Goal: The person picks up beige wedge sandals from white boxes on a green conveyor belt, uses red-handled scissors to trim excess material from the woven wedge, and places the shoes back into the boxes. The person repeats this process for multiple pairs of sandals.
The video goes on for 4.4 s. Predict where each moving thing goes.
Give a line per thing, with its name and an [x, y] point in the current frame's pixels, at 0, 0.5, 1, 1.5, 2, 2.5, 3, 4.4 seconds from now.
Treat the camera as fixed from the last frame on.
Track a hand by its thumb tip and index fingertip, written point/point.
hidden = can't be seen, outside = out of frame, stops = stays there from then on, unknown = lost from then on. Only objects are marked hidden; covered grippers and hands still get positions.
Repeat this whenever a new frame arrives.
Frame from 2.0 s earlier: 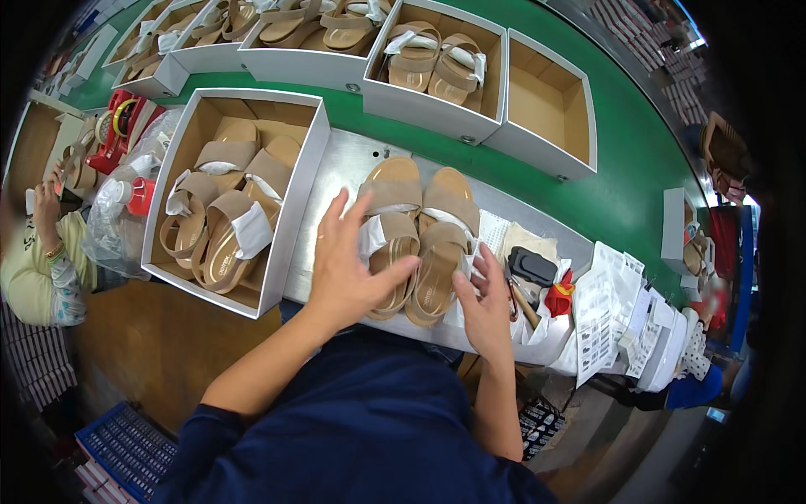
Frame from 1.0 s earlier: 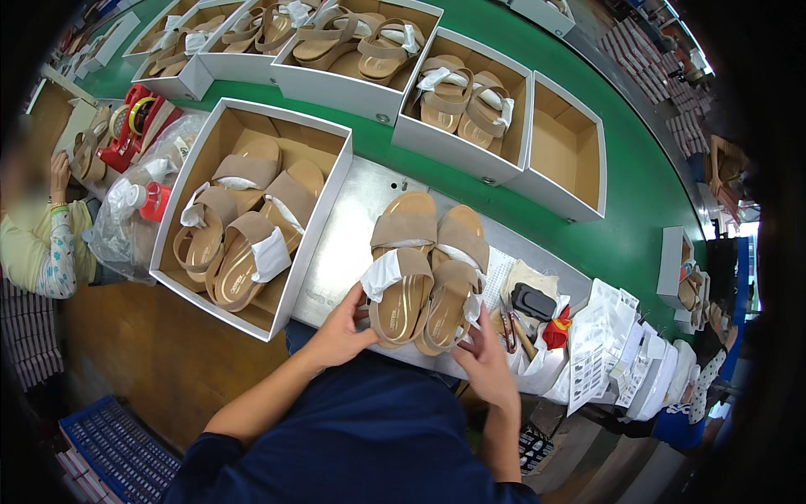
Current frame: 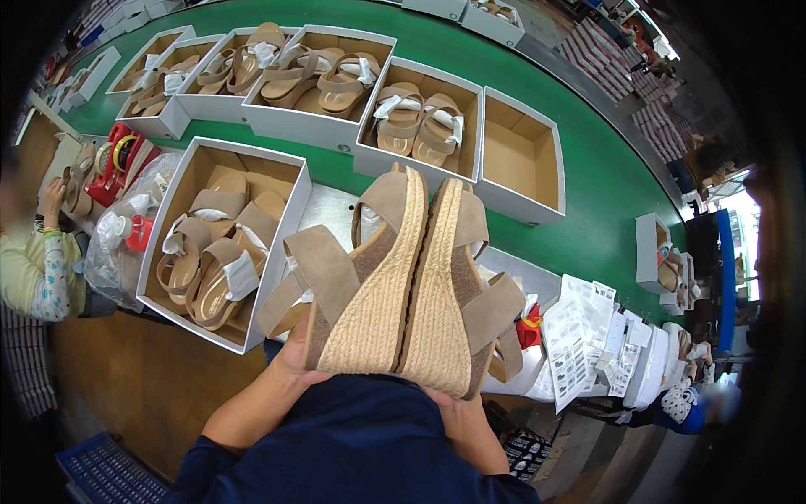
beige wedge sandal with hang tag: [361, 277] [356, 269] [370, 242] [370, 242] [370, 242] [370, 242] [370, 242] hidden
beige wedge sandal: [460, 287] [475, 291] [470, 293] [442, 302] [441, 297] [434, 297] [349, 290] [390, 267]
red pen: hidden hidden hidden hidden hidden hidden [428, 332] [467, 331]
left hand: [321, 292]/[361, 281] [336, 295]/[354, 283] [352, 295]/[338, 221] [410, 312]/[407, 194] [406, 288]/[408, 192] [413, 291]/[410, 199] [315, 279]/[331, 252] [382, 315]/[352, 214]

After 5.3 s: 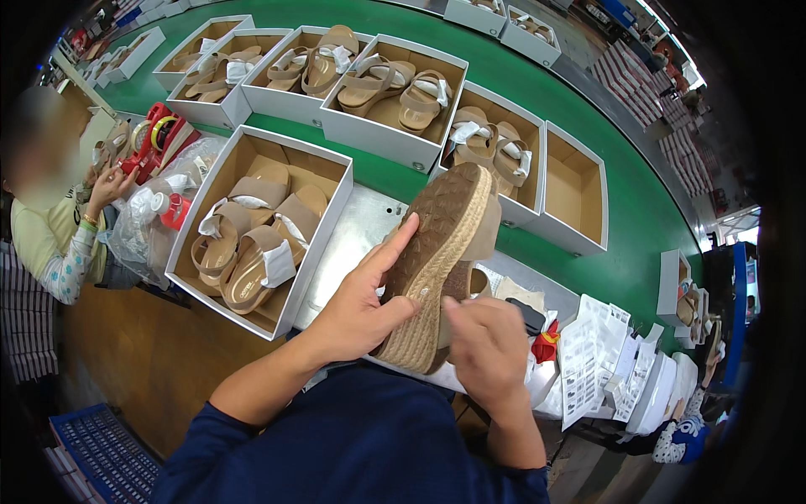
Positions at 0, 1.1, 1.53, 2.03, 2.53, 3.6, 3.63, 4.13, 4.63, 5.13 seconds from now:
beige wedge sandal with hang tag: hidden [406, 282] [410, 265] [411, 241] [382, 190] [417, 299] [417, 297] [384, 260] [571, 196] [588, 189]
beige wedge sandal: [438, 265] [588, 283] [544, 301] [540, 289] [585, 280] [512, 326] [514, 325] [485, 280] [624, 223] [611, 208]
left hand: [415, 303]/[415, 220] [385, 275]/[365, 256] [401, 255]/[437, 259] [368, 234]/[386, 196] [367, 196]/[349, 158] [353, 261]/[413, 232] [351, 259]/[412, 232] [334, 258]/[403, 249] [491, 246]/[495, 205] [403, 300]/[401, 275]
right hand: [457, 326]/[450, 302] [590, 357]/[547, 272] [551, 355]/[516, 283] [562, 317]/[538, 279] [587, 309]/[602, 286] [498, 331]/[489, 293] [497, 331]/[490, 292] [506, 287]/[494, 264] [550, 279]/[600, 267] [576, 229]/[599, 230]

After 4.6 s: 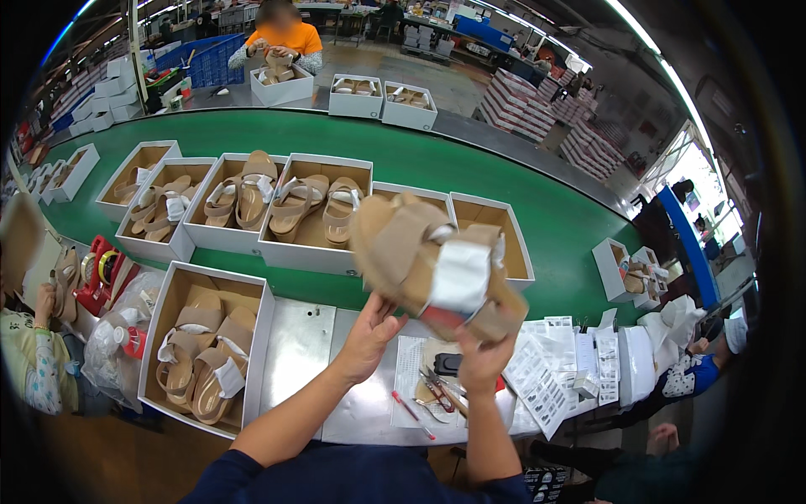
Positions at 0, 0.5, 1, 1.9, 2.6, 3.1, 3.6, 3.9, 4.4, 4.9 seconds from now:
beige wedge sandal with hang tag: [422, 267] [478, 234] [484, 205] [438, 110] [438, 110] hidden hidden hidden hidden hidden
beige wedge sandal: [476, 267] [505, 241] [504, 214] [454, 115] [454, 115] hidden hidden hidden hidden hidden
white open shoe box: [494, 229] [494, 229] [491, 205] [457, 131] stops
beige wedge sandal with hang tag: [384, 236] [384, 236] [384, 236] [384, 236] [412, 227] [352, 304] [309, 373] [308, 370] [307, 374] [311, 376]
beige wedge sandal: [418, 237] [418, 237] [418, 237] [418, 237] [442, 234] [410, 280] [350, 375] [359, 375] [348, 370] [351, 376]
left hand: [387, 322]/[390, 285] [346, 385]/[338, 365] [344, 391]/[338, 369] [339, 395]/[330, 375] [338, 386]/[332, 369] [313, 370]/[310, 341] [303, 394]/[286, 368] [340, 394]/[305, 345] [311, 393]/[296, 350] [295, 410]/[280, 380]
right hand: [452, 328]/[498, 300] [486, 271]/[507, 262] [497, 246]/[492, 247] [437, 215]/[442, 210] [437, 216]/[439, 215] [401, 302]/[405, 288] [371, 382]/[385, 359] [374, 398]/[398, 363] [327, 390]/[344, 347] [376, 404]/[400, 365]

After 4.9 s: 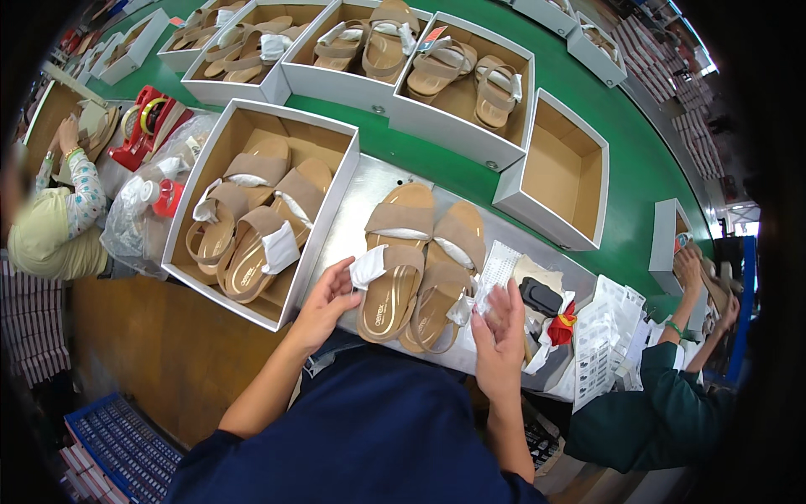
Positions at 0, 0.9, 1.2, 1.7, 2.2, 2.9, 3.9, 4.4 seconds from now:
beige wedge sandal with hang tag: [394, 262] [402, 266] [406, 271] [410, 278] [415, 275] [426, 231] [431, 240] [402, 165]
beige wedge sandal: [447, 277] [492, 293] [502, 298] [505, 302] [509, 299] [566, 287] [517, 292] [630, 283]
left hand: [367, 301]/[355, 259] [370, 274]/[411, 258] [366, 281]/[406, 262] [359, 290]/[397, 266] [366, 282]/[402, 254] [325, 245]/[362, 195] [385, 250]/[390, 202] [423, 216]/[325, 162]
right hand: [467, 321]/[504, 282] [505, 326]/[469, 299] [509, 340]/[474, 305] [507, 340]/[479, 307] [509, 346]/[487, 314] [558, 312]/[542, 270] [554, 304]/[547, 267] [613, 311]/[641, 306]

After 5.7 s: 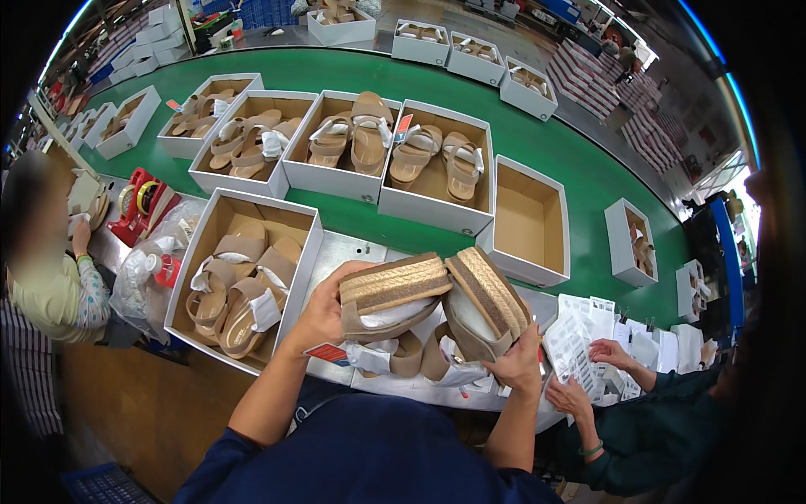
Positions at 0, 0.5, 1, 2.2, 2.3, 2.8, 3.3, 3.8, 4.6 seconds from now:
beige wedge sandal with hang tag: [390, 309] [380, 313] [369, 323] [351, 311] stops
beige wedge sandal: [476, 315] [467, 312] [483, 298] [411, 339] [412, 341] [395, 347] [378, 344] [384, 335] [349, 409]
red-handled scissors: hidden hidden hidden hidden hidden hidden [471, 340] [468, 358] [458, 410]
left hand: [378, 325]/[378, 267] [375, 311]/[373, 276] [344, 312]/[338, 294] [407, 291]/[405, 267] [406, 293]/[406, 269] [376, 297]/[381, 274] [376, 303]/[372, 275] [404, 298]/[409, 248] [398, 363]/[408, 334]
right hand: [469, 351]/[497, 287] [467, 342]/[476, 296] [501, 297]/[470, 282] [455, 361]/[472, 349] [454, 361]/[470, 349] [461, 361]/[471, 350] [475, 358]/[483, 348] [496, 344]/[500, 334] [425, 405]/[413, 382]

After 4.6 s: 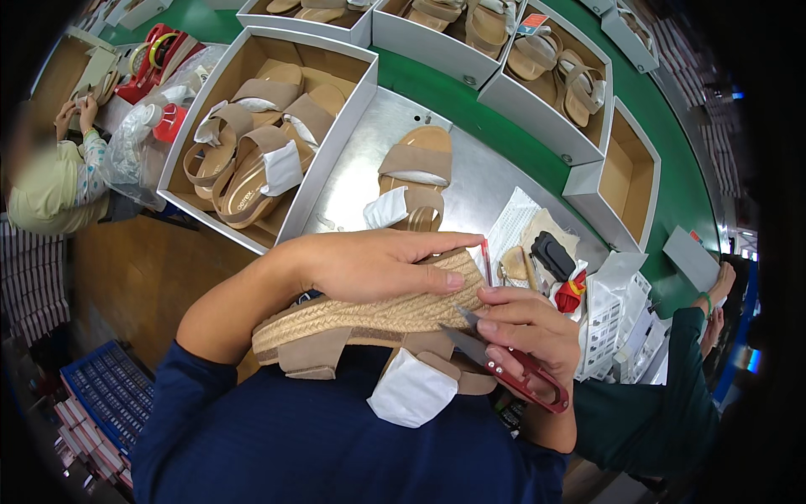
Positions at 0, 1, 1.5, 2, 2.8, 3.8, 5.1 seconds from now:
beige wedge sandal: [375, 328] [371, 340] [372, 339] [371, 341] [374, 339] [373, 338] [370, 349]
red-handled scissors: [510, 363] [496, 388] [498, 386] [501, 388] [501, 386] [495, 379] [496, 400]
left hand: [462, 283]/[472, 241] [461, 302]/[471, 250] [460, 300]/[468, 250] [458, 303]/[466, 250] [459, 300]/[467, 249] [459, 300]/[467, 250] [459, 312]/[469, 259]
right hand: [479, 350]/[479, 319] [466, 373]/[472, 358] [467, 371]/[468, 357] [471, 370]/[469, 360] [471, 365]/[468, 358] [465, 373]/[462, 361] [461, 378]/[465, 369]

